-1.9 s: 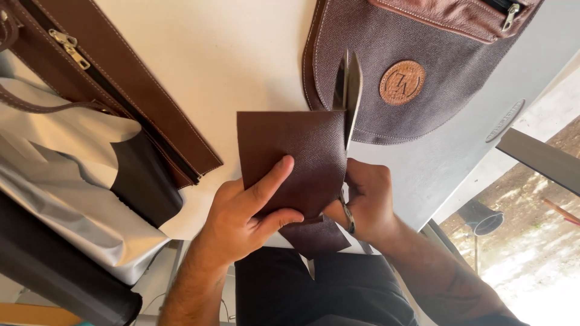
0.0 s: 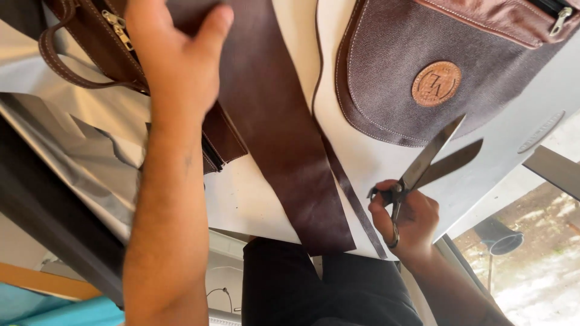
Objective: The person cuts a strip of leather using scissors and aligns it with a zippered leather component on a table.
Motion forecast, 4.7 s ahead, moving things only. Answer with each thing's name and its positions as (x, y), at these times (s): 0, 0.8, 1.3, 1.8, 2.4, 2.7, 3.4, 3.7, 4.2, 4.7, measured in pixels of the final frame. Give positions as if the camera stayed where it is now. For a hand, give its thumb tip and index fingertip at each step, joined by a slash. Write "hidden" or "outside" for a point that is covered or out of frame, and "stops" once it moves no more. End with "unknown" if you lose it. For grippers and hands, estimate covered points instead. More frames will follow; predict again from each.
large metal scissors: (403, 187) (460, 209) (461, 168) (461, 113) stops
wide brown leather strip: (267, 122) (309, 215) stops
thin brown leather offcut: (324, 140) (357, 138) (327, 28) stops
zippered leather panel with handle: (118, 50) (118, 50) (118, 50) (118, 50) (104, 120) (179, 117) (248, 78) (246, 68) (247, 62) (249, 61)
left hand: (227, 20)/outside (353, 64)/(343, 5) (324, 148)/(315, 104) (184, 142)/(138, 113) (98, 74)/(54, 34) (213, 159)/(175, 131) (239, 94)/(213, 63) (232, 83)/(203, 53) (234, 81)/(205, 51) (237, 77)/(209, 45)
right hand: (375, 201)/(380, 193) (417, 211)/(436, 189) (423, 193)/(474, 166) (427, 161)/(476, 116) (411, 186)/(447, 166) (327, 203)/(331, 163) (323, 145)/(321, 117) (319, 135)/(316, 107) (317, 131)/(313, 103) (318, 129)/(315, 103)

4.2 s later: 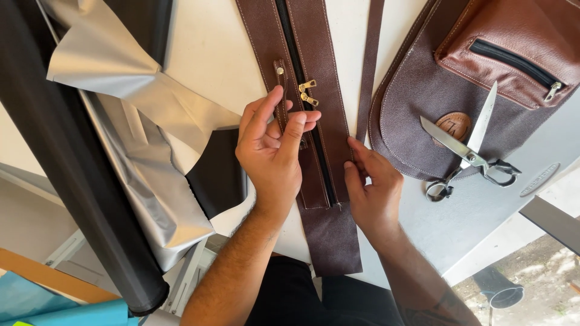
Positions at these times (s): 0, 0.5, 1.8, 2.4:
left hand: (299, 115)/(281, 91) (302, 112)/(285, 87) (304, 145)/(271, 117) (309, 186)/(294, 170)
right hand: (351, 162)/(350, 138) (351, 161)/(351, 139) (354, 163)/(354, 139) (360, 210)/(360, 193)

